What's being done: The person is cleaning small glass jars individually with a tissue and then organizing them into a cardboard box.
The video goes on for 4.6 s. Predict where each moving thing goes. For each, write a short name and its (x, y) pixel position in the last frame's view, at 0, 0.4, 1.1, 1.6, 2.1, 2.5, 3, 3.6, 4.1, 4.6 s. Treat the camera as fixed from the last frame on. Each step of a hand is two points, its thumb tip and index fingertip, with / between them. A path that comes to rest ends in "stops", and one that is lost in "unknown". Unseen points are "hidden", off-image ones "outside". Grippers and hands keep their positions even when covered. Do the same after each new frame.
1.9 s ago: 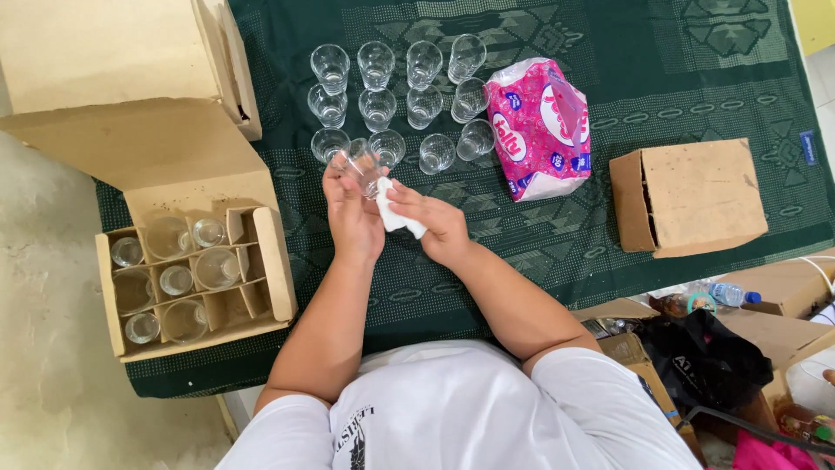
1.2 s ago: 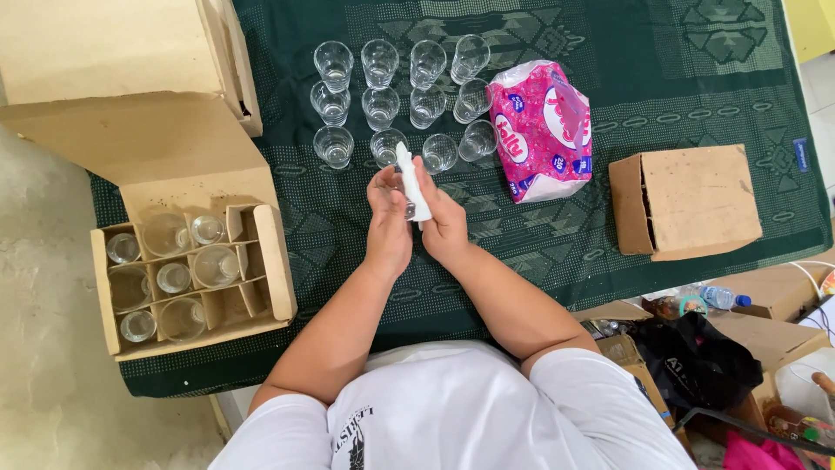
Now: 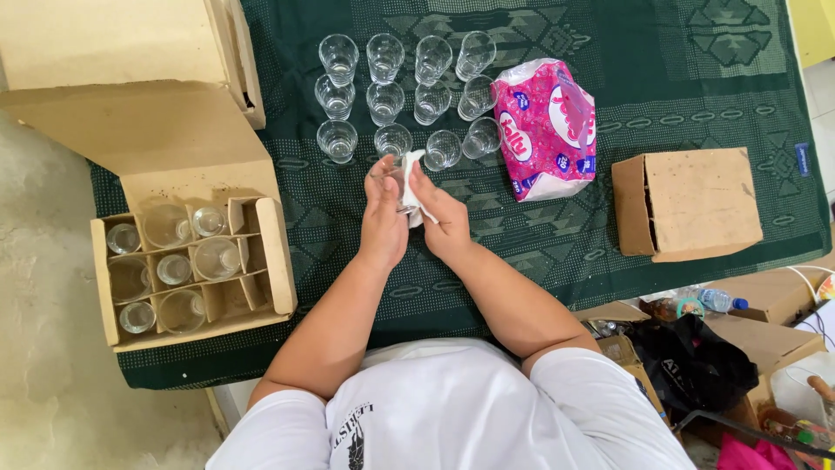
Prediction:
small clear glass: (398, 187) (367, 173) (382, 181) (383, 177) (384, 188) (377, 178) (372, 179) (401, 190) (353, 178) (402, 188)
white tissue: (412, 185) (392, 195) (399, 184) (432, 175) (400, 184) (427, 174) (392, 187) (421, 181) (390, 206) (417, 166)
left hand: (390, 181)/(392, 159) (341, 178)/(363, 151) (368, 183)/(388, 160) (350, 169)/(373, 150) (368, 192)/(383, 165) (342, 170)/(373, 152) (360, 180)/(378, 159) (401, 182)/(403, 164) (327, 178)/(353, 155) (391, 180)/(405, 158)
right hand: (420, 197)/(408, 177) (407, 213)/(383, 214) (409, 208)/(396, 189) (444, 187)/(445, 164) (405, 210)/(399, 191) (444, 190)/(449, 162) (407, 210)/(398, 195) (421, 198)/(425, 186) (400, 215)/(396, 220) (421, 197)/(426, 169)

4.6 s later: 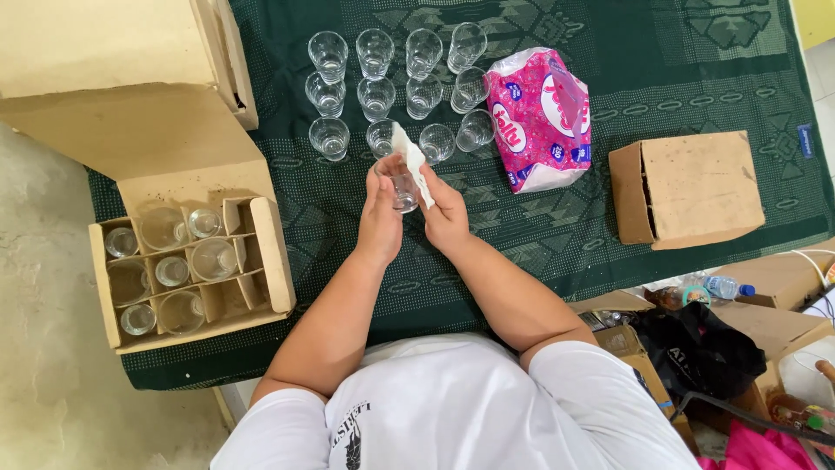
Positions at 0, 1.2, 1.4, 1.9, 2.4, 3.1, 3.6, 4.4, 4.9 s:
small clear glass: (397, 184) (393, 179) (379, 181) (388, 177) (392, 179) (402, 183) (410, 185) (397, 188) (394, 191)
white tissue: (412, 161) (411, 160) (404, 171) (415, 173) (430, 167) (426, 161) (423, 156) (418, 177) (402, 190)
left hand: (385, 176)/(399, 154) (417, 187)/(391, 157) (389, 177)/(380, 156) (409, 206)/(390, 154) (418, 205)/(391, 152) (425, 211)/(398, 154) (431, 208)/(404, 157) (428, 203)/(398, 165) (377, 167)/(398, 169)
right hand: (418, 193)/(422, 164) (418, 192)/(411, 173) (414, 197)/(407, 183) (418, 180)/(406, 179) (433, 166)/(432, 169) (429, 167)/(425, 174) (427, 171)/(420, 175) (438, 204)/(423, 178) (400, 216)/(412, 199)

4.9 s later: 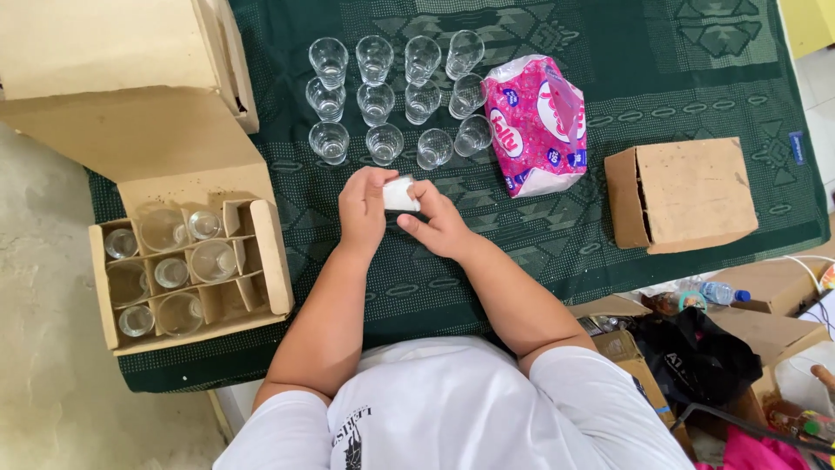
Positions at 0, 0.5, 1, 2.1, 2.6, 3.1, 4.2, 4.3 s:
small clear glass: (393, 196) (408, 190) (401, 187) (414, 188) (415, 190) (416, 187) (395, 195) (401, 188)
white tissue: (401, 195) (418, 191) (421, 176) (430, 177) (429, 193) (442, 173) (405, 190) (412, 186)
left hand: (375, 173)/(397, 174) (401, 191)/(400, 174) (411, 193)/(398, 166) (428, 199)/(417, 174) (410, 203)/(417, 167) (431, 203)/(413, 160) (416, 203)/(403, 172) (417, 205)/(410, 177)
right hand: (399, 220)/(411, 204) (401, 212)/(430, 189) (425, 198)/(430, 168) (415, 196)/(419, 177) (401, 214)/(427, 206) (464, 169)/(450, 169) (431, 185)/(408, 204) (441, 174)/(415, 194)

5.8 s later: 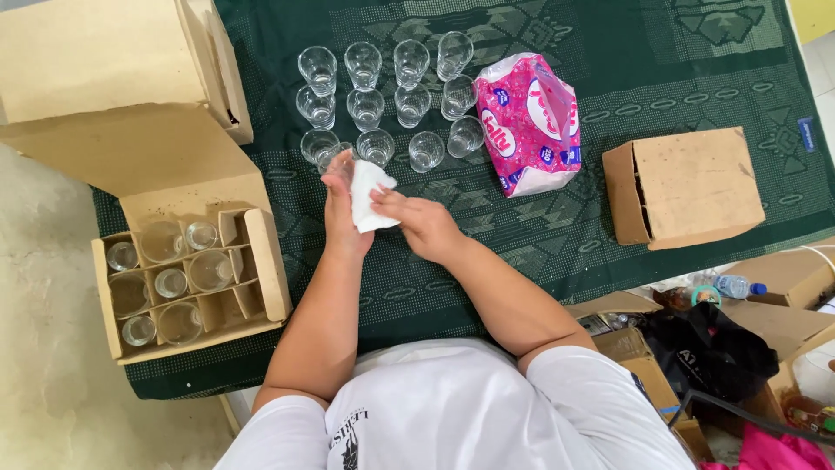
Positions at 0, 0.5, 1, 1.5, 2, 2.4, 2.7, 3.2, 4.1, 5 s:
small clear glass: (347, 176) (392, 195) (348, 176) (386, 194) (398, 195) (395, 191) (396, 192) (394, 199) (404, 185) (407, 185)
white tissue: (370, 197) (403, 156) (378, 201) (411, 186) (410, 193) (407, 187) (403, 193) (392, 200) (415, 178) (416, 179)
left hand: (318, 182)/(352, 152) (372, 200)/(386, 165) (357, 182)/(330, 162) (401, 209)/(389, 173) (410, 203)/(403, 178) (410, 199)/(397, 178) (392, 193)/(385, 169) (363, 174)/(371, 171) (409, 191)/(399, 165) (418, 196)/(399, 169)
right hand: (396, 213)/(373, 206) (416, 192)/(405, 170) (393, 216)/(375, 207) (421, 200)/(417, 194) (425, 185)/(427, 182) (423, 189)/(434, 187) (403, 211)/(428, 208) (413, 217)/(410, 223) (433, 182)/(435, 176) (432, 177)/(437, 172)

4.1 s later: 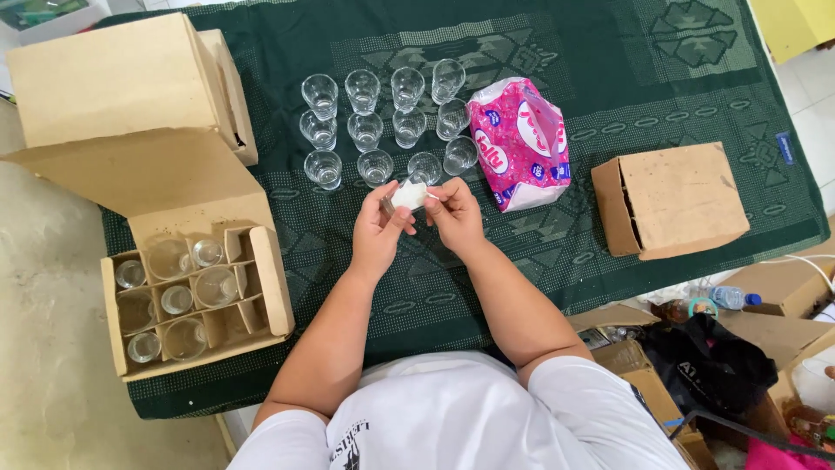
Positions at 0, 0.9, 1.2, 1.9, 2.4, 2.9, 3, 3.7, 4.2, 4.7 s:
white tissue: (411, 196) (412, 196) (416, 199) (418, 203) (422, 207) (441, 195) (443, 190) (414, 210) (452, 181) (397, 190)
left hand: (406, 208)/(395, 183) (415, 212)/(395, 187) (421, 215)/(404, 187) (410, 213)/(407, 198) (411, 222)/(408, 194) (401, 214)/(404, 190) (393, 210)/(398, 188) (396, 212)/(393, 191) (398, 211)/(372, 194) (391, 206)/(379, 174)
right hand: (428, 198)/(430, 193) (427, 194)/(432, 189) (434, 191)/(436, 184) (425, 207)/(423, 163) (421, 216)/(413, 186) (460, 197)/(459, 184) (471, 189)/(467, 189) (407, 225)/(421, 213) (438, 188)/(463, 182) (402, 223)/(391, 198)

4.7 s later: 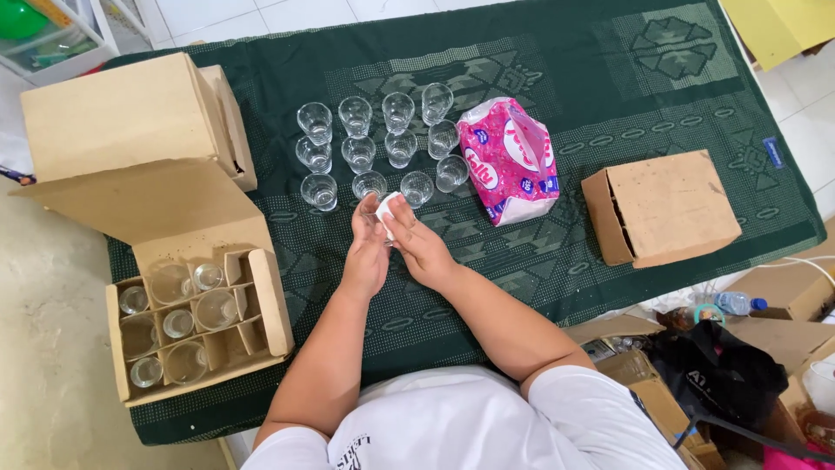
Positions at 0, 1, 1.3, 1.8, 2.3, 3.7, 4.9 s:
small clear glass: (377, 219) (383, 217) (366, 220) (352, 221) (387, 227) (397, 241) (395, 243)
white tissue: (388, 209) (405, 198) (384, 204) (386, 223) (407, 230) (410, 249) (407, 244)
left hand: (382, 224)/(370, 194) (370, 228)/(374, 191) (395, 232)/(368, 199) (340, 231)/(330, 200) (388, 224)/(390, 209) (405, 241)/(403, 230) (413, 252)/(396, 221)
right hand: (394, 240)/(382, 216) (415, 224)/(413, 191) (391, 238)/(385, 211) (405, 234)/(393, 220) (416, 234)/(415, 228) (395, 269)/(425, 241) (398, 256)/(419, 233)

